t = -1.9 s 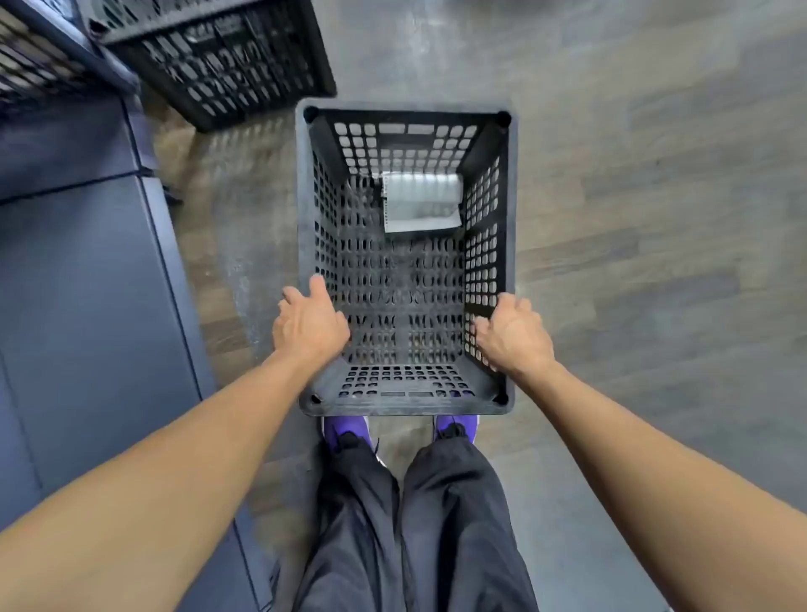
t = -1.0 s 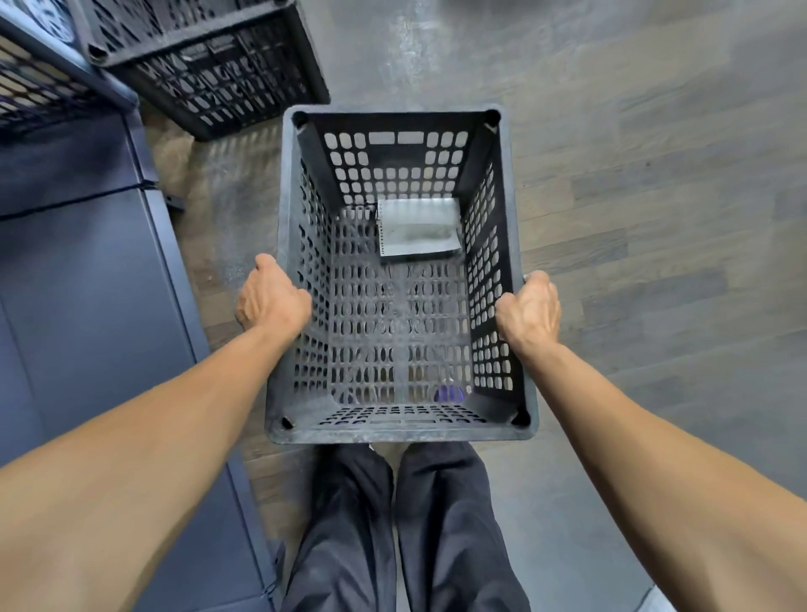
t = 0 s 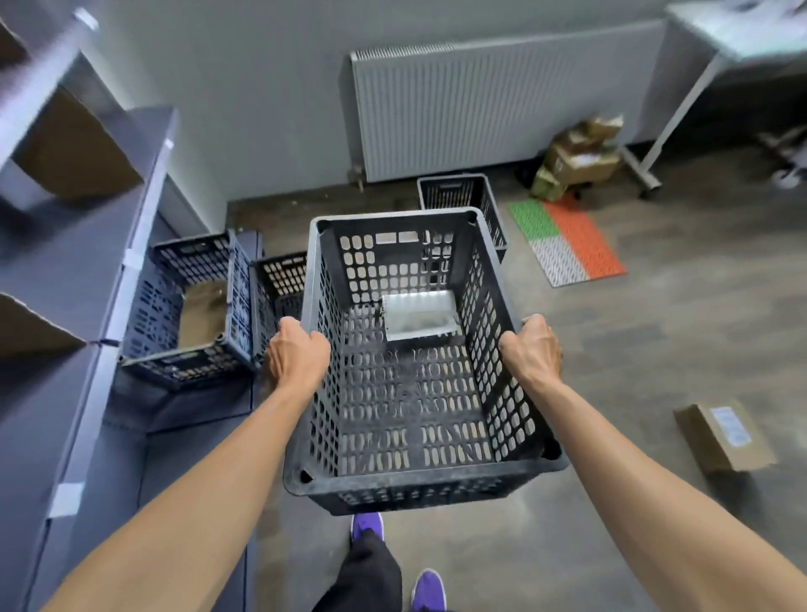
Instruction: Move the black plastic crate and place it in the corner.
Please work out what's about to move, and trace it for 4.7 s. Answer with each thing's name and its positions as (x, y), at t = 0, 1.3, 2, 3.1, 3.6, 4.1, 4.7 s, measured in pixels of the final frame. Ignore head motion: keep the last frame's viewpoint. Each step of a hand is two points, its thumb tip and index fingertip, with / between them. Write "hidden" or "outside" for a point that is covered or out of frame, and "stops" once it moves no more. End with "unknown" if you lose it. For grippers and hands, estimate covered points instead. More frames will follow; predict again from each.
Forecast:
black plastic crate with white paper inside: (410, 360) (421, 179) (380, 133) (361, 78) (318, 67) (284, 56) (276, 60)
left hand: (310, 333)/(301, 334) (327, 155)/(315, 157) (302, 118)/(298, 123) (294, 75)/(294, 81) (256, 72)/(255, 70) (226, 60)/(227, 65) (235, 71)/(236, 74)
right hand: (518, 336)/(521, 334) (501, 149)/(502, 148) (445, 106)/(446, 105) (400, 43)/(401, 46) (354, 36)/(354, 40) (316, 26)/(322, 30) (289, 33)/(292, 38)

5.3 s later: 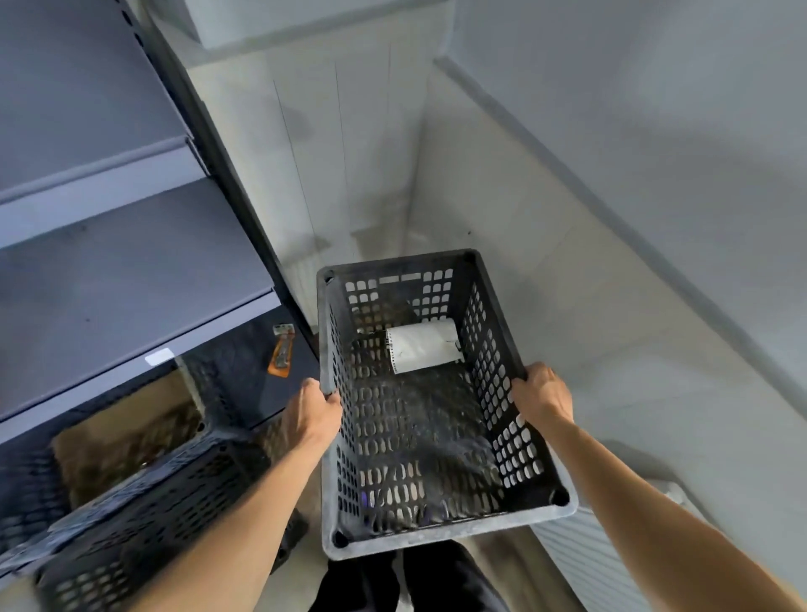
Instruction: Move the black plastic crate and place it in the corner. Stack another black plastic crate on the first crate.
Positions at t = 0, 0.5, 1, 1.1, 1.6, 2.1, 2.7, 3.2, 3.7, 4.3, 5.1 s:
black plastic crate with white paper inside: (429, 404) (423, 397) (409, 394) (408, 395) (408, 395) (401, 384) (407, 372) stops
left hand: (331, 392)/(321, 399) (359, 398)/(342, 398) (364, 404)/(353, 406) (364, 404)/(355, 408) (372, 418)/(370, 417) (377, 409)/(366, 410) (403, 409)/(391, 405) (415, 425)/(410, 414) (483, 546)/(483, 527) outside outside
right hand: (520, 384)/(518, 387) (492, 370)/(495, 371) (468, 373)/(471, 372) (465, 372)/(468, 373) (462, 377)/(462, 376) (455, 373)/(459, 359) (455, 390)/(451, 381) (463, 424)/(460, 417) (500, 560)/(501, 550) outside outside

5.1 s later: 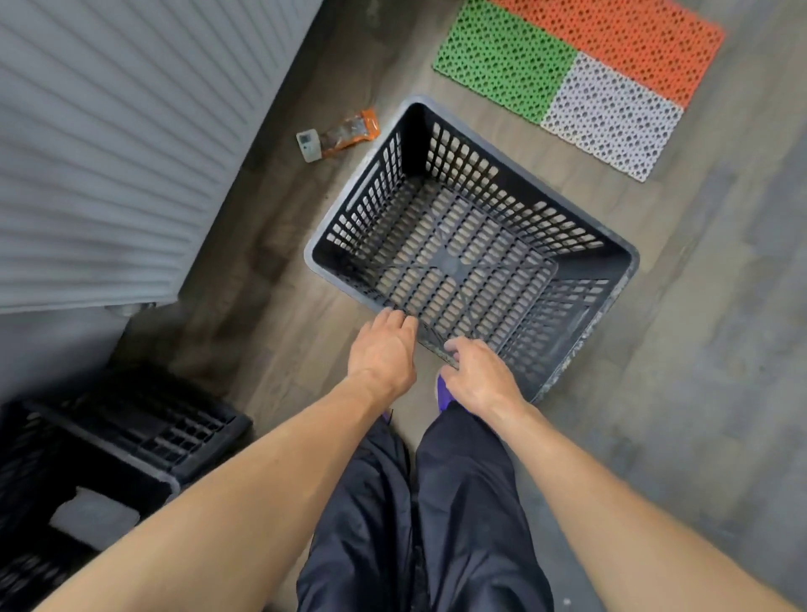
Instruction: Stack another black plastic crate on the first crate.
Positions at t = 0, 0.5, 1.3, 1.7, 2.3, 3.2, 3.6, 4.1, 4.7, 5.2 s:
empty black plastic crate with slotted sides: (469, 252) (469, 252) (477, 240) (470, 279) (430, 239) (135, 443) (10, 561) outside outside outside
left hand: (404, 355)/(410, 326) (402, 345)/(419, 323) (435, 301)/(446, 306) (445, 305)/(452, 303) (404, 341)/(417, 339) outside outside outside outside outside
right hand: (444, 364)/(448, 341) (446, 373)/(453, 343) (486, 347)/(481, 328) (536, 344)/(522, 342) (570, 343)/(538, 342) (243, 547)/(236, 532) outside outside outside outside

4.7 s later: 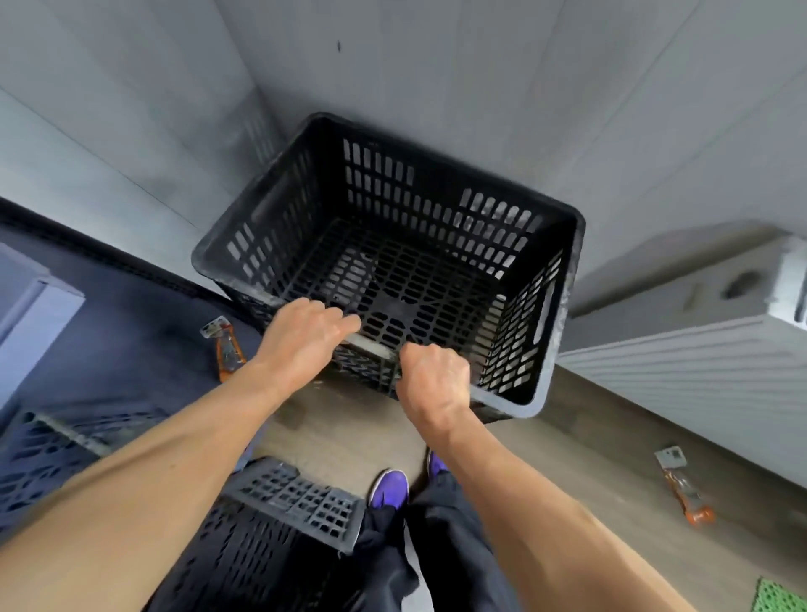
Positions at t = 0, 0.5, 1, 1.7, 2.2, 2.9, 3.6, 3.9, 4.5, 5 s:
empty black plastic crate with slotted sides: (397, 268) (382, 262) (378, 286) (360, 254) (363, 262) (363, 261) (379, 281) (387, 299) (376, 324) (395, 362)
left hand: (304, 343)/(337, 335) (289, 318)/(306, 314) (327, 371)/(339, 368) (296, 342)/(314, 340) (307, 348)/(330, 347) (320, 345)/(342, 339) (416, 424)/(415, 386) (414, 439)/(419, 391) (418, 439)/(422, 397) (448, 405)/(419, 387)
right hand: (416, 368)/(411, 363) (383, 351)/(370, 342) (381, 415)/(361, 373) (379, 374)/(346, 326) (382, 388)/(353, 345) (379, 382)/(354, 348) (453, 431)/(441, 404) (473, 421)/(444, 392) (430, 418)/(450, 404) (431, 403)/(448, 400)

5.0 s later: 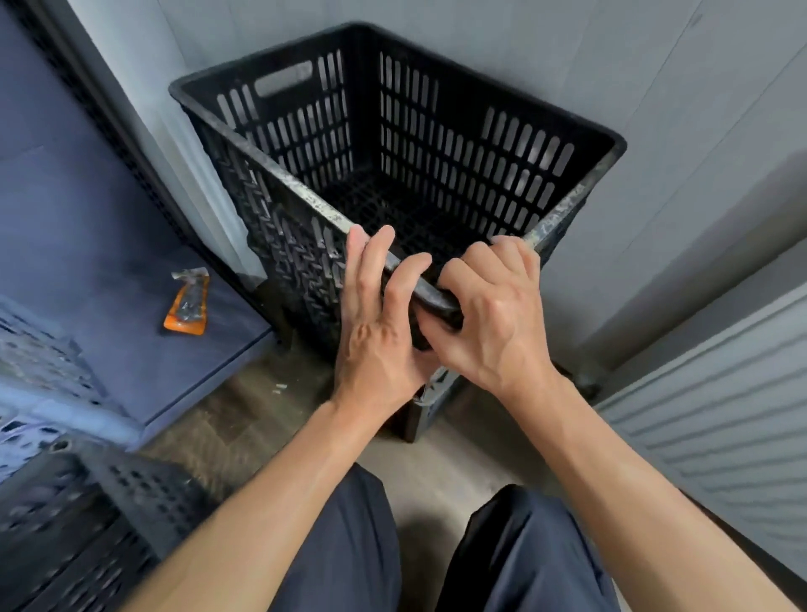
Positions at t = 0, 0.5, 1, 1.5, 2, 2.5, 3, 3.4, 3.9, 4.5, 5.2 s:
empty black plastic crate with slotted sides: (391, 189) (393, 226) (394, 224) (390, 219) (397, 223) (396, 224) (396, 245) (394, 231) (394, 228) (383, 153) (390, 124)
left hand: (453, 323)/(416, 253) (433, 370)/(375, 289) (443, 408)/(401, 376) (430, 409)/(396, 370) (427, 405)/(397, 366) (424, 405)/(400, 367) (428, 332)/(400, 278) (441, 316)/(420, 300) (449, 319)/(431, 273) (408, 245)/(400, 236) (562, 218)/(524, 231)
right hand: (429, 284)/(456, 294) (420, 307)/(439, 284) (455, 394)/(501, 335) (425, 392)/(453, 355) (422, 393)/(450, 363) (433, 392)/(458, 358) (533, 317)/(521, 289) (426, 278)/(460, 324) (421, 254)/(455, 303) (418, 229)/(439, 263) (541, 204)/(533, 196)

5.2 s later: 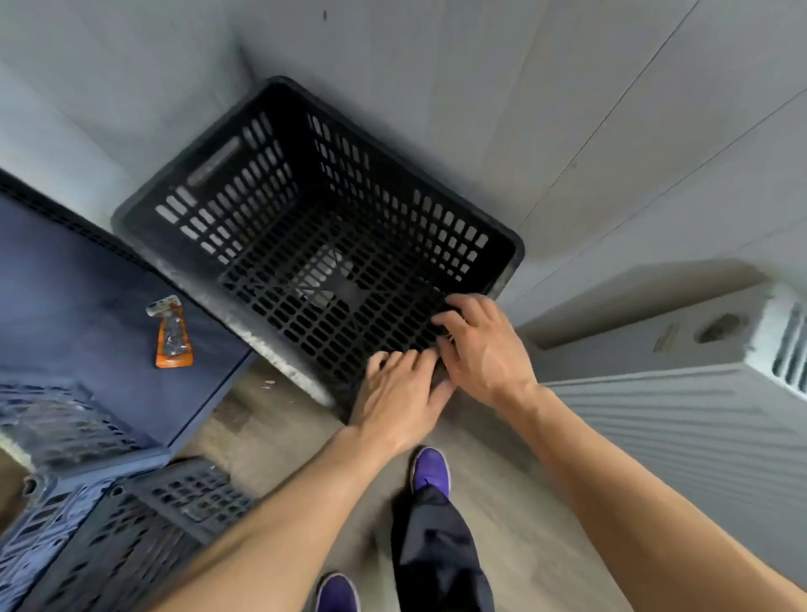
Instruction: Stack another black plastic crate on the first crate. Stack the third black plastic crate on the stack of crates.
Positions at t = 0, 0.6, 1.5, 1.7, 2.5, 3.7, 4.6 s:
left hand: (451, 379)/(433, 358) (481, 327)/(454, 331) (192, 260)/(162, 217) (184, 253)/(143, 203) (191, 232)/(138, 183) (228, 320)/(187, 270) outside
right hand: (445, 338)/(443, 318) (463, 291)/(453, 291) (332, 222)/(333, 183) (303, 204)/(305, 162) (309, 170)/(302, 88) (290, 284)/(287, 258) outside/(150, 601)

